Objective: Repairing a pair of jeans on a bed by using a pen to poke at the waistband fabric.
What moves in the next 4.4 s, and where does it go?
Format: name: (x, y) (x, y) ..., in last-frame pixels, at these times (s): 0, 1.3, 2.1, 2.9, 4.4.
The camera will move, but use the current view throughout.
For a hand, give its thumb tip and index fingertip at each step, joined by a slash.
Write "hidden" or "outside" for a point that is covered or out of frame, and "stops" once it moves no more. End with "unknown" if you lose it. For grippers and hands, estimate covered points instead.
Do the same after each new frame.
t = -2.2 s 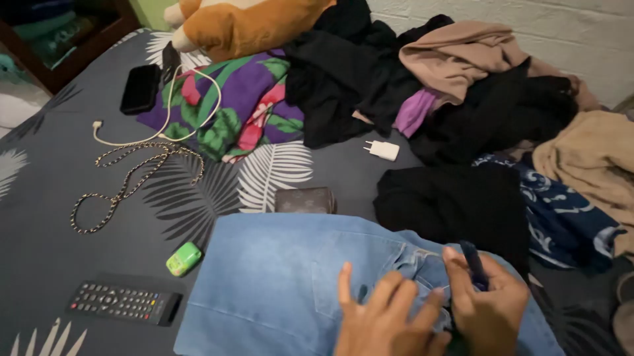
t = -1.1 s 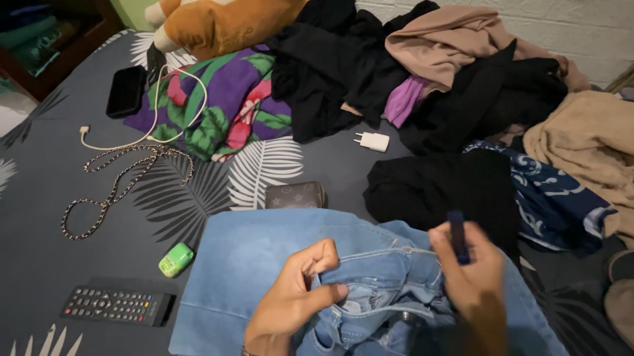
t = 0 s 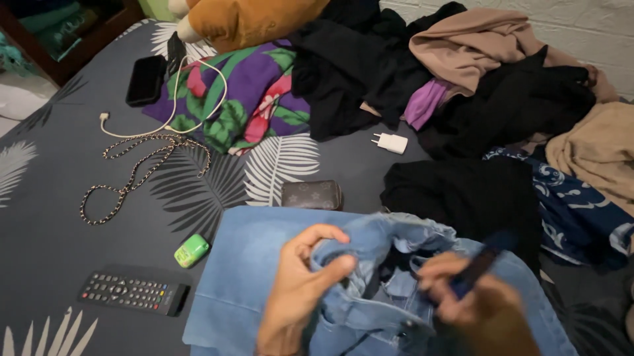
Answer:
blue pen: (479, 265) (468, 264) (479, 260) (486, 261) (496, 267)
left hand: (352, 264)/(346, 244) (404, 307)/(390, 270) (389, 261)/(394, 263) (381, 262)/(398, 257) (382, 259)/(388, 250)
right hand: (442, 307)/(429, 272) (432, 279)/(429, 266) (439, 279)/(435, 265) (441, 280)/(439, 268) (442, 276)/(445, 266)

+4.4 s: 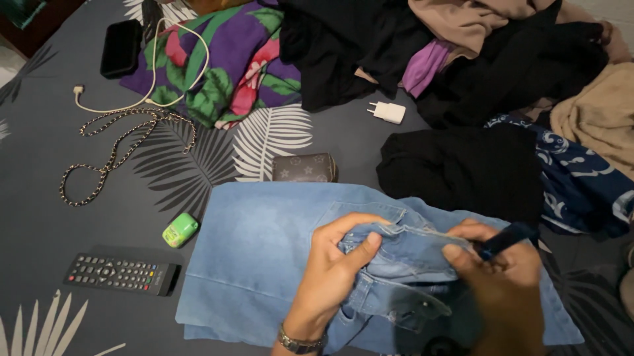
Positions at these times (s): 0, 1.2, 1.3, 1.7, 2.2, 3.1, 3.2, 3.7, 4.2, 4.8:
blue pen: (503, 241) (473, 235) (470, 236) (460, 263) (457, 259) (513, 209) (514, 210) (504, 212) (477, 232) (519, 239)
left hand: (383, 237)/(389, 228) (389, 242)/(380, 233) (391, 243)/(380, 231) (394, 258)/(394, 219) (399, 259)/(394, 240) (389, 236)/(388, 226) (382, 232)/(382, 221) (366, 227)/(368, 217) (344, 219)/(355, 219) (296, 214)/(299, 208)
right hand: (445, 252)/(448, 241) (432, 245)/(434, 232) (431, 244)/(433, 233) (413, 251)/(419, 227) (415, 261)/(420, 243) (489, 226)/(468, 206) (488, 230)/(474, 200) (468, 245)/(474, 208) (443, 239)/(449, 224) (483, 243)/(481, 238)

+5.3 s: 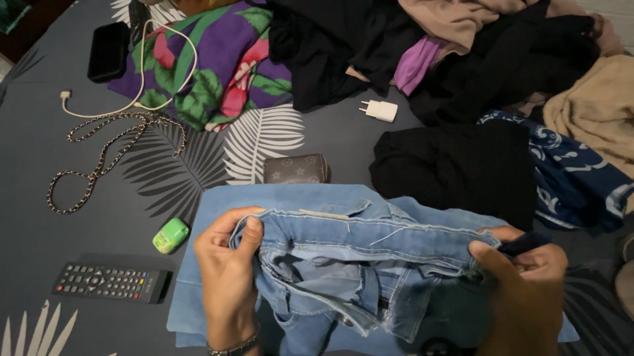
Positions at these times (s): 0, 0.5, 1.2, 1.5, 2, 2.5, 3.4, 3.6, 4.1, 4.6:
light blue jeans: (365, 269) (353, 266) (357, 269) (353, 271) (361, 273) (362, 272) (357, 273) (350, 273) (358, 269) (350, 274)
blue pen: (522, 244) (505, 230) (503, 219) (497, 217) (505, 211) (496, 211) (419, 300) (398, 280) (377, 268) (420, 244)
left hand: (261, 219)/(264, 212) (297, 224)/(305, 222) (320, 276)/(352, 235) (321, 259)/(340, 225) (333, 258)/(340, 251) (317, 225)/(315, 220) (301, 214)/(294, 214) (302, 216)/(294, 216) (339, 275)/(319, 242) (312, 258)/(306, 246)
right hand: (479, 247)/(482, 244) (476, 237)/(484, 230) (472, 229)/(470, 222) (468, 226)/(466, 213) (466, 216)/(471, 215) (458, 219)/(461, 221) (385, 300)/(383, 262) (362, 282)/(361, 276) (343, 286)/(332, 283) (379, 249)/(363, 238)

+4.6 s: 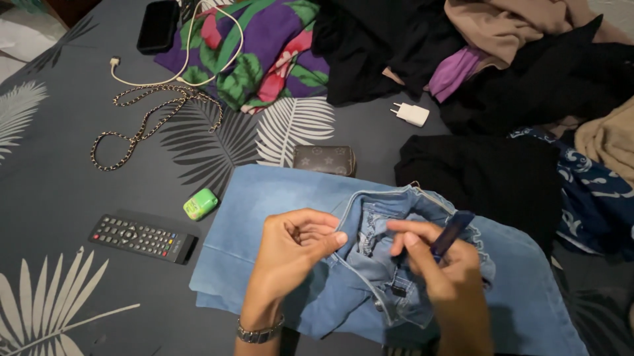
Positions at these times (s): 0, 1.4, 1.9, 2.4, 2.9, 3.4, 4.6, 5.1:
light blue jeans: (376, 257) (382, 265) (384, 259) (382, 258) (385, 261) (386, 256) (385, 252) (397, 261)
blue pen: (449, 236) (527, 259) (522, 246) (519, 241) (497, 241) (517, 254) hidden (478, 307)
left hand: (343, 238)/(337, 226) (366, 255)/(370, 260) (366, 282)/(370, 269) (368, 249)/(355, 246) (385, 245)/(381, 244) (371, 225)/(378, 214) (349, 232)/(342, 239) (388, 284)/(371, 284)
right hand: (408, 237)/(392, 225) (469, 250)/(474, 270) (466, 235)/(468, 257) (461, 233)/(460, 250) (445, 234)/(442, 246) (471, 237)/(435, 215) (397, 229)/(440, 201) (415, 228)/(446, 211)

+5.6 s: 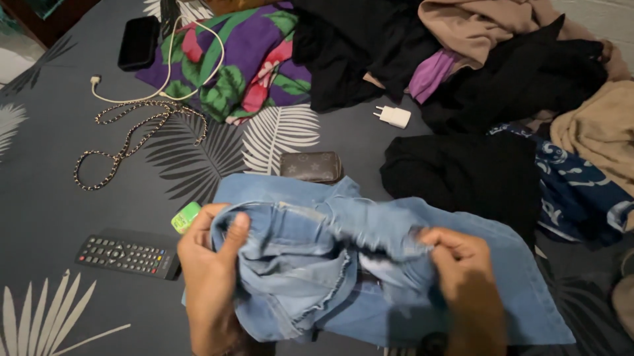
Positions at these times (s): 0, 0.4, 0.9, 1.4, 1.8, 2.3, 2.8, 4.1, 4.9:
light blue jeans: (357, 262) (358, 257) (363, 263) (366, 259) (370, 258) (374, 260) (371, 262) (364, 251) (352, 250)
left hand: (245, 217)/(242, 215) (199, 200)/(200, 199) (252, 222)/(236, 186) (365, 238)/(359, 232) (375, 267)/(370, 247) (374, 259)/(367, 248) (373, 252)/(367, 248) (358, 245)/(355, 240) (305, 212)/(296, 223)
right hand: (430, 250)/(421, 241) (455, 243)/(451, 257) (416, 237)/(397, 238) (393, 260)/(377, 237) (388, 263)/(387, 264) (394, 256)/(389, 262) (384, 265)/(382, 262) (380, 295)/(380, 276) (337, 320)/(355, 283)

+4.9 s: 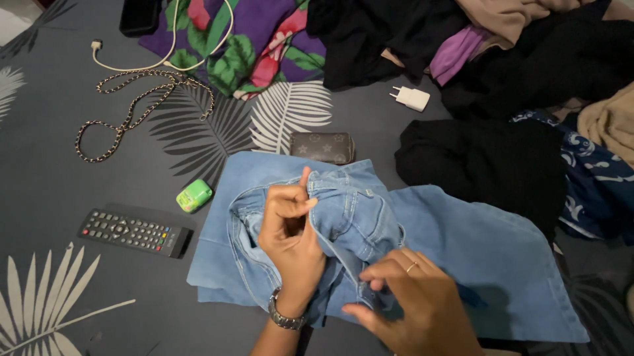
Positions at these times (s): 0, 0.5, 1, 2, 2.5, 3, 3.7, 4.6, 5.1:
light blue jeans: (369, 242) (369, 243) (367, 240) (364, 245) (363, 246) (356, 239) (354, 241) (367, 240) (376, 236)
left hand: (319, 200)/(309, 211) (319, 200)/(304, 211) (315, 198)/(297, 208) (289, 188)/(271, 196) (265, 180)/(260, 195) (249, 216)/(269, 201) (249, 219)/(266, 203) (254, 195)/(262, 173) (326, 198)/(303, 195)
right hand: (349, 314)/(370, 277) (353, 320)/(354, 286) (373, 290)/(393, 263) (454, 244)/(432, 232) (462, 246)/(441, 233) (369, 286)/(341, 245) (358, 295)/(325, 246) (350, 284)/(339, 249) (337, 284)/(360, 240)

